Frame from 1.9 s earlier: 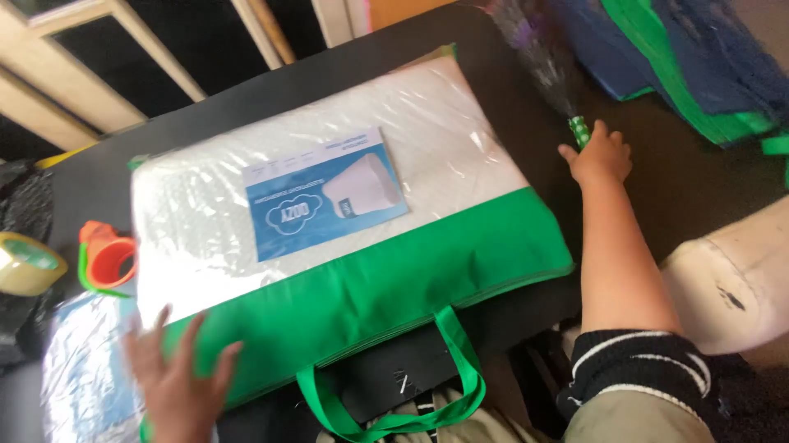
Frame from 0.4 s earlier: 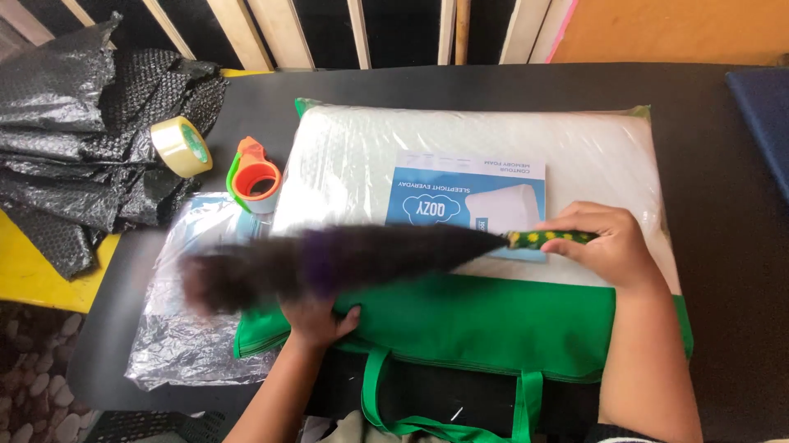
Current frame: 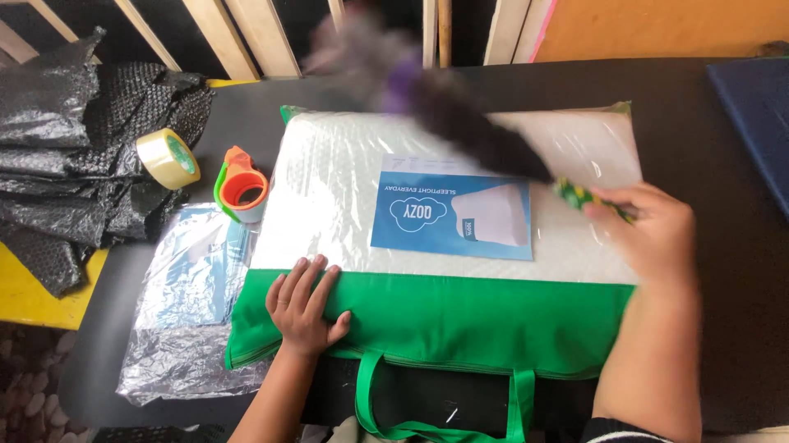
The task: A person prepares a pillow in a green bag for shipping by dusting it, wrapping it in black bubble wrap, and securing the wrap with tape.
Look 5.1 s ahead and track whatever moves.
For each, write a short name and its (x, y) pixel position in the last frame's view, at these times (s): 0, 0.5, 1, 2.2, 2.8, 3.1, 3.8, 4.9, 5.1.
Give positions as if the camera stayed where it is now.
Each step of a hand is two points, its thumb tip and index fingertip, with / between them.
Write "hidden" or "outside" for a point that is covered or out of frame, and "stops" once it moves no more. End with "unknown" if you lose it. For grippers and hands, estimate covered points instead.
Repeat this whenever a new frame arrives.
pillow in green bag: (450, 244) (450, 244) (450, 244) (450, 244) (450, 244) (450, 244) (444, 248) (449, 165) (468, 208)
feather duster: (456, 121) (584, 118) (596, 113) (588, 236) (570, 249) (651, 210) (742, 232) stops
left hand: (348, 313)/(337, 268) (345, 312)/(333, 267) (347, 312)/(334, 267) (344, 313)/(332, 268) (344, 311)/(332, 267) (318, 307)/(295, 261) (270, 307)/(259, 283) (299, 264)/(258, 223) (284, 294)/(255, 250)
right hand: (588, 206)/(597, 191) (690, 217)/(699, 208) (695, 200)/(708, 203) (748, 374)/(759, 376) (740, 371)/(748, 382) (765, 374)/(780, 384) (621, 359)/(652, 309) (656, 242)/(675, 227) (752, 280)/(692, 263)

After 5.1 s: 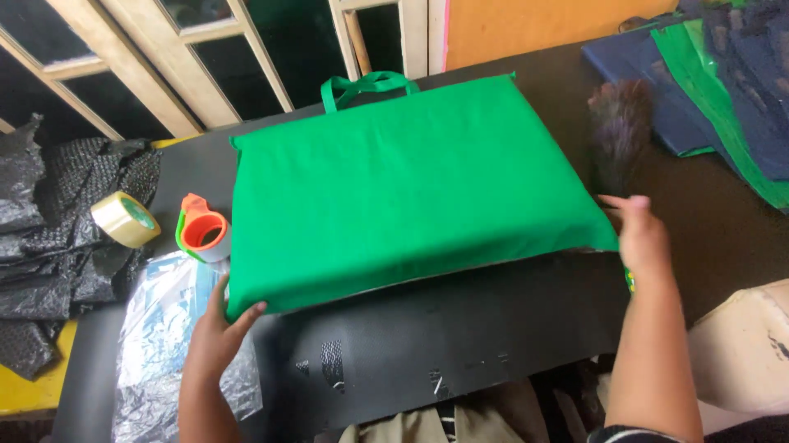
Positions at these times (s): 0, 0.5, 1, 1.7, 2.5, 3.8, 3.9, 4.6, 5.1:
feather duster: (619, 160) (601, 99) (380, 120) (330, 193) (477, 103) (455, 185) (531, 124) (530, 103) (533, 106)
left hand: (261, 305)/(226, 274) (314, 289)/(294, 258) (322, 291)/(295, 260) (319, 289)/(294, 264) (286, 242)/(277, 229) (287, 241)/(276, 218) (286, 240)/(277, 218) (280, 241)/(273, 220) (275, 238)/(272, 222)
right hand: (642, 197)/(602, 199) (596, 205)/(625, 172) (446, 167)/(441, 152) (451, 209)/(445, 194) (535, 162)/(536, 149) (580, 211)/(575, 197) (622, 191)/(620, 178) (607, 177)/(613, 172) (602, 175)/(608, 170)

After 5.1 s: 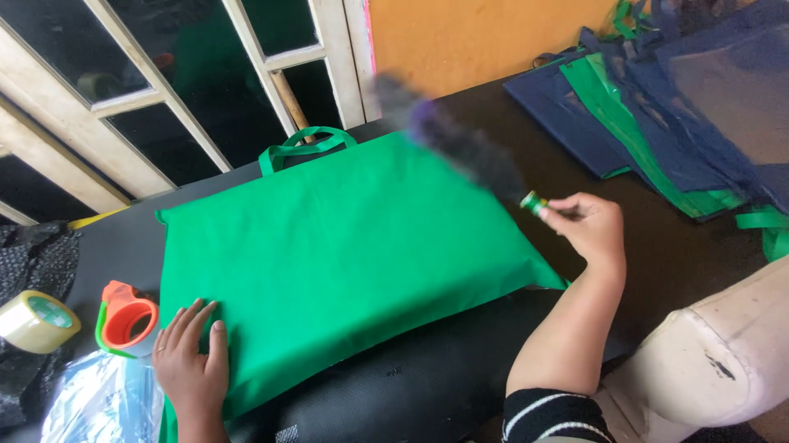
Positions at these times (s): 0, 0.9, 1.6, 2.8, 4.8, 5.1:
pillow in green bag: (335, 268) (335, 252) (661, 128) hidden hidden (592, 142)
feather duster: (469, 153) (657, 226) stops
black bubble wrap sheet: outside outside outside outside outside (133, 161)
left hand: (218, 324)/(214, 306) (203, 357)/(182, 343) (563, 236)/(522, 195) outside outside outside/(56, 205)
right hand: (543, 211)/(548, 205) (526, 282)/(531, 277) (532, 269)/(566, 231) unknown

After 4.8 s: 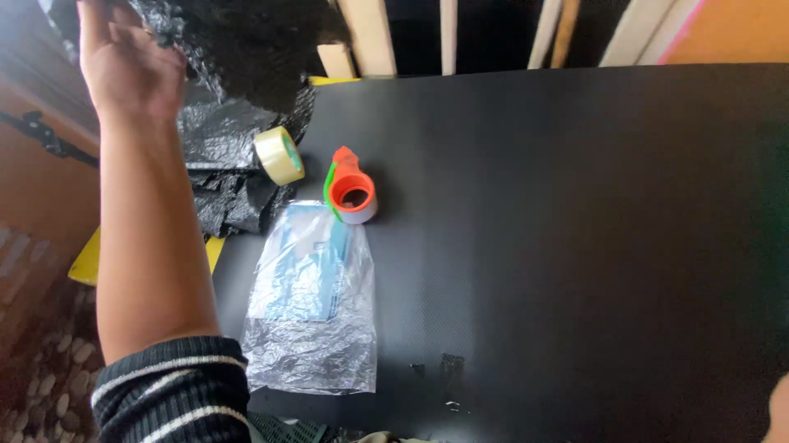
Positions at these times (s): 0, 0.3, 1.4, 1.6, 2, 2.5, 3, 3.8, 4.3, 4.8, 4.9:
black bubble wrap sheet: (228, 43) (434, 55) (547, 234) (554, 235) (585, 270) (595, 280) (552, 285) (513, 242) (458, 267) stops
left hand: outside (299, 50)/(341, 79) (421, 87)/(406, 93) (437, 137)/(403, 110) (532, 338)/(542, 257) (508, 293)/(501, 252) (464, 281)/(480, 273) (288, 204)/(292, 193) (200, 194)/(214, 210) (221, 235)/(200, 184) (267, 255)/(291, 196)

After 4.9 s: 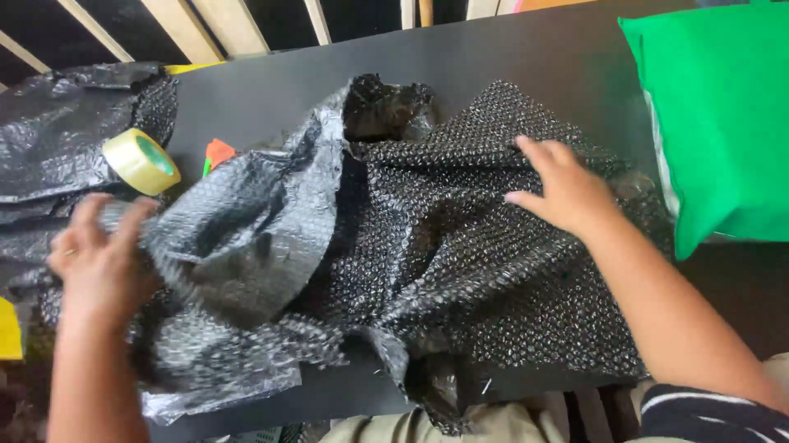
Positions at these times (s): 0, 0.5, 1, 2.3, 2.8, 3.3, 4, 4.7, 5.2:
pillow in green bag: (727, 123) (727, 123) (727, 123) (727, 123) outside outside (780, 184) (672, 206) (591, 223)
black bubble wrap sheet: (357, 246) (333, 209) (351, 107) (343, 212) (398, 212) (471, 222) (385, 227) (385, 240) (312, 253)
right hand: (510, 195)/(520, 136) (569, 125)/(581, 121) (549, 102)/(589, 71) (660, 290)/(656, 281) (785, 162)/(785, 141) outside (711, 283)/(704, 252) unknown

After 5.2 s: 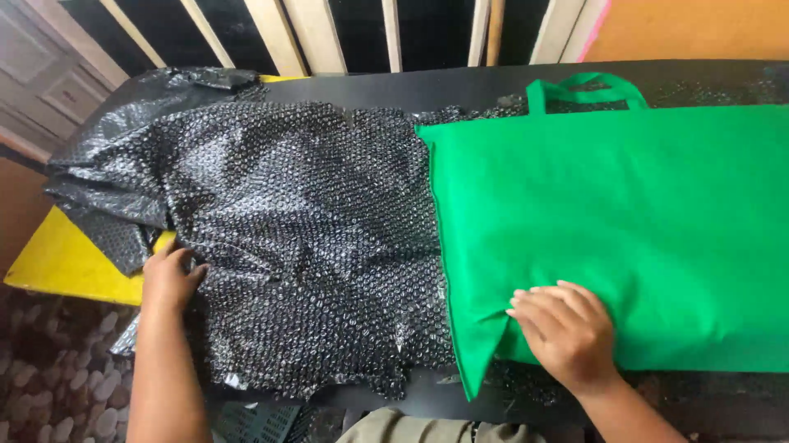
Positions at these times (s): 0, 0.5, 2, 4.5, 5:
pillow in green bag: (629, 240) (612, 237) (547, 213) (742, 235) (763, 237)
black bubble wrap sheet: (351, 246) (344, 246) (215, 276) (470, 226) (467, 234)
left hand: (206, 267)/(193, 253) (186, 259)/(178, 260) (317, 289)/(289, 228) (532, 280)/(495, 232) (553, 290)/(510, 241)
right hand: (511, 307)/(511, 308) (509, 310)/(514, 304) (749, 254)/(734, 253) unknown

